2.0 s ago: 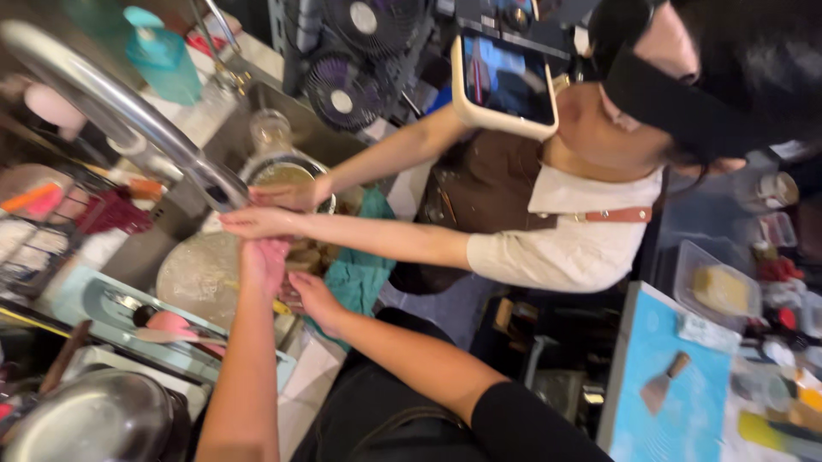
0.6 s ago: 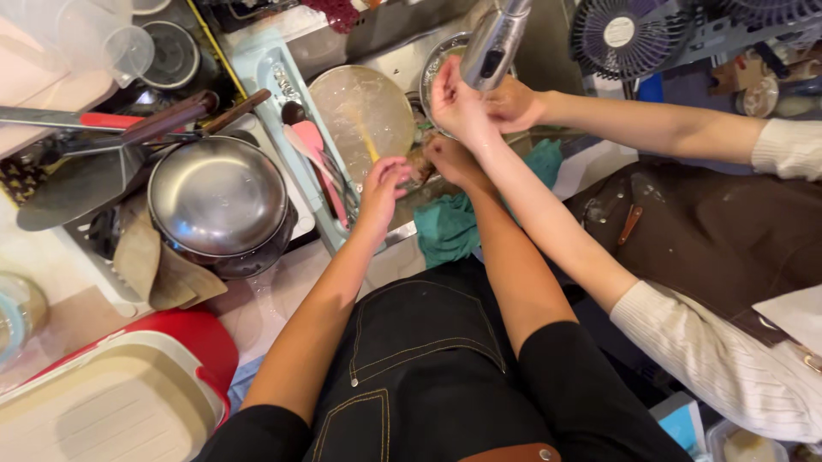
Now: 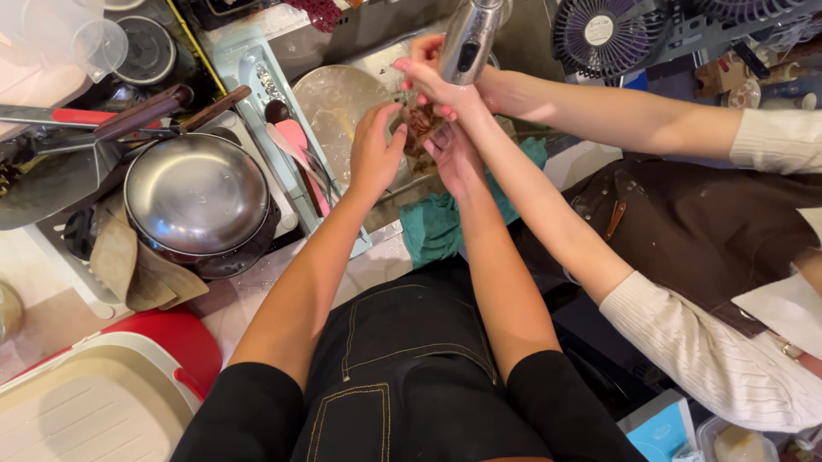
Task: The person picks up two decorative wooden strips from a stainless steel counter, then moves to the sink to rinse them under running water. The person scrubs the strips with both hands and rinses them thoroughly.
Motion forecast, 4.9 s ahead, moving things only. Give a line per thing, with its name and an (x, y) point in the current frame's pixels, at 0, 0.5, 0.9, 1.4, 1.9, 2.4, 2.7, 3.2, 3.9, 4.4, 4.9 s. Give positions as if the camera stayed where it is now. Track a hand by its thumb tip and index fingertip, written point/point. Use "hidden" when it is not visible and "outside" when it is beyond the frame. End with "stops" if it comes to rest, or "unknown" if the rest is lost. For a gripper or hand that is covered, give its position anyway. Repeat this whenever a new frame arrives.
brown patterned strip (dense pattern): (420, 126) (415, 140) (407, 140) (411, 123) (400, 129) (435, 115) (427, 98) (410, 101) (411, 99) (426, 98) (411, 107)
left hand: (402, 130)/(396, 108) (395, 139)/(408, 141) (393, 134)/(397, 135) (408, 132)/(415, 131) (389, 124)/(399, 126) (422, 106)/(427, 104) (423, 96)/(428, 91) (390, 99)/(399, 94) (389, 92)/(395, 90) (409, 78)/(408, 74) (388, 76)/(397, 80)
right hand: (453, 114)/(441, 111) (469, 129)/(458, 122) (460, 141)/(451, 134) (413, 129)/(405, 117) (435, 125)/(424, 118) (450, 126)/(458, 104) (429, 108)/(427, 89) (431, 96)/(427, 67) (430, 80)/(418, 88) (445, 96)/(447, 67) (428, 107)/(420, 87)

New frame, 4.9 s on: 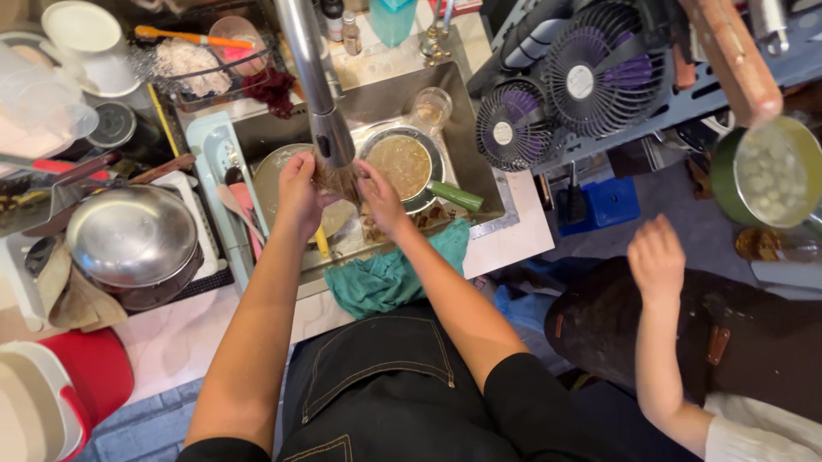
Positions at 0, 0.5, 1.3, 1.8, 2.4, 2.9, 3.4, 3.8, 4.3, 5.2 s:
brown patterned strip (dense pattern): (338, 182) (319, 180) (299, 167) (294, 170) (268, 165) (342, 166) (357, 201) (356, 226) (320, 233) (320, 233)
translucent strip with brown leaf motifs: (378, 228) (378, 228) (378, 228) (378, 228) (378, 228) (378, 228) (378, 228) (378, 228) (383, 249) (336, 205)
left hand: (309, 156)/(318, 160) (320, 181)/(323, 175) (309, 175)/(319, 184) (286, 169)/(299, 164) (268, 160)/(281, 154) (364, 154)/(359, 146) (367, 194)/(367, 182) (355, 243)/(356, 233) (334, 263)/(334, 260) (323, 198)/(322, 190)
right hand: (360, 184)/(357, 167) (356, 168)/(353, 173) (360, 170)/(350, 173) (365, 177)/(370, 189) (345, 164)/(350, 165) (376, 233)/(383, 231) (389, 243)/(395, 238) (384, 246)/(375, 215) (396, 244)/(389, 226) (349, 198)/(341, 191)

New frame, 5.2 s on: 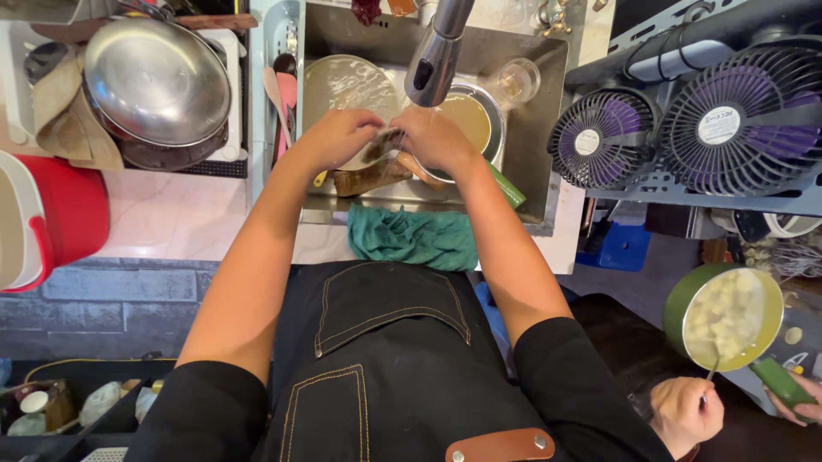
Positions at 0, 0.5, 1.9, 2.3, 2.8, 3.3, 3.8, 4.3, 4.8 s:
translucent strip with brown leaf motifs: (383, 142) (427, 113) (395, 86) (395, 93) (445, 101) (434, 101) (426, 111) stops
left hand: (374, 130)/(374, 120) (361, 117)/(353, 120) (386, 93)/(392, 94) (396, 102)/(404, 108) (414, 105)/(416, 109) (404, 111)/(414, 110) (401, 117)/(408, 112) (400, 111)/(402, 111) (404, 112)/(403, 104)
right hand: (398, 141)/(393, 129) (378, 154)/(389, 88) (392, 102)/(386, 105) (414, 97)/(399, 95) (420, 108)/(406, 110) (407, 105)/(412, 85) (414, 105)/(390, 112) (388, 128)/(400, 105) (404, 125)/(399, 110)

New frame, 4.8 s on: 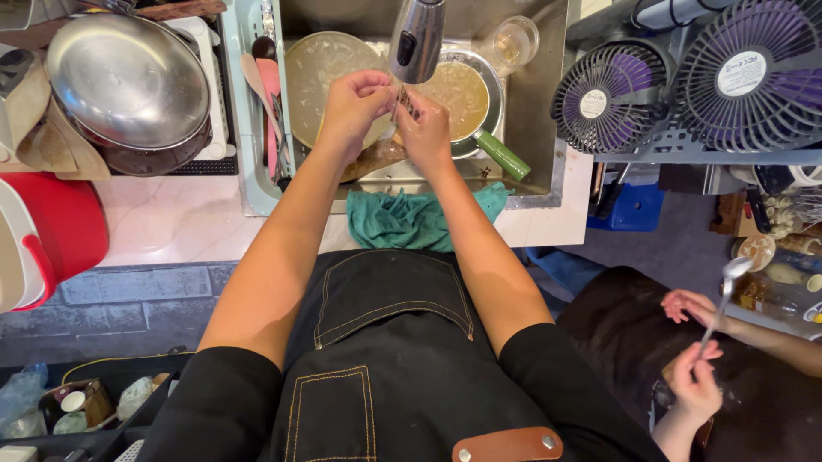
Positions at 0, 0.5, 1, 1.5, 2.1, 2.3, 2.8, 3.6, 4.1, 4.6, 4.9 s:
translucent strip with brown leaf motifs: (402, 105) (395, 115) (401, 105) (399, 121) (383, 140) (373, 118) (384, 117) (399, 107) (381, 107) (420, 104) (419, 96)
left hand: (393, 90)/(392, 82) (391, 101)/(389, 94) (387, 83)/(396, 66) (355, 79)/(364, 85) (384, 107)/(372, 120) (368, 109)/(370, 110) (377, 110)/(359, 58) (380, 70)/(384, 70) (377, 88)/(375, 80) (416, 73)/(419, 67) (408, 63)/(413, 54)
right hand: (394, 104)/(388, 89) (404, 93)/(388, 101) (421, 108)/(405, 103) (444, 100)/(434, 96) (399, 90)/(390, 98) (383, 88)/(385, 69) (401, 93)/(388, 92) (408, 98)/(402, 93) (395, 76)/(392, 78) (434, 104)/(427, 117) (404, 125)/(403, 110)

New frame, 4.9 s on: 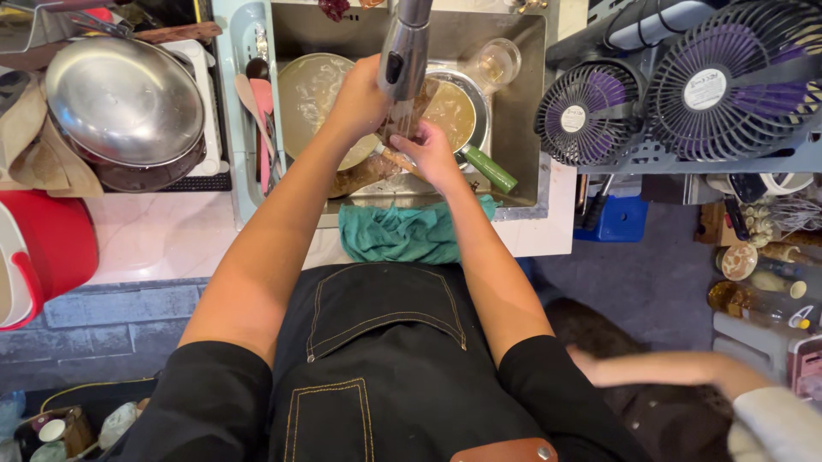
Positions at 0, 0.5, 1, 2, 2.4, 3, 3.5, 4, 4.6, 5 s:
translucent strip with brown leaf motifs: (408, 112) (387, 115) (408, 115) (408, 124) (404, 127) (422, 116) (405, 115) (423, 110) (407, 121) (408, 115)
left hand: (398, 81)/(402, 72) (383, 83)/(386, 75) (396, 120)/(387, 102) (390, 107)/(384, 84) (402, 112)/(393, 103) (415, 113)/(404, 80) (399, 118)/(393, 94) (384, 119)/(381, 97) (399, 120)/(386, 100) (410, 126)/(395, 98)
right hand: (394, 140)/(394, 126) (396, 123)/(390, 113) (408, 113)/(404, 104) (420, 109)/(415, 109) (425, 112)/(416, 104) (451, 100)/(439, 97) (418, 101)/(408, 109) (455, 93)/(440, 95) (433, 107)/(418, 109) (430, 111)/(417, 116)

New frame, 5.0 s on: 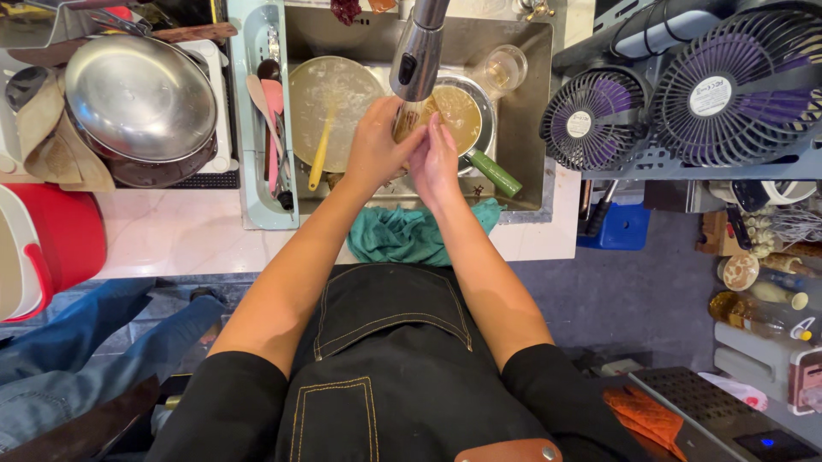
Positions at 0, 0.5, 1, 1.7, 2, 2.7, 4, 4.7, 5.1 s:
translucent strip with brown leaf motifs: (416, 118) (425, 112) (418, 122) (426, 127) (427, 124) (406, 110) (384, 74) (433, 117) (449, 101)
left hand: (418, 129)/(405, 102) (415, 124)/(406, 109) (396, 105)/(387, 80) (402, 103)/(401, 106) (405, 124)/(402, 93) (404, 128)/(389, 103) (349, 110)/(365, 105) (412, 98)/(415, 99) (430, 101)/(429, 76)
right hand: (438, 115)/(425, 120) (435, 115)/(422, 125) (446, 123)/(433, 127) (457, 114)/(444, 104) (460, 113)/(449, 103) (437, 102)/(409, 90) (415, 94)/(395, 77) (465, 109)/(458, 117) (480, 106)/(469, 103)

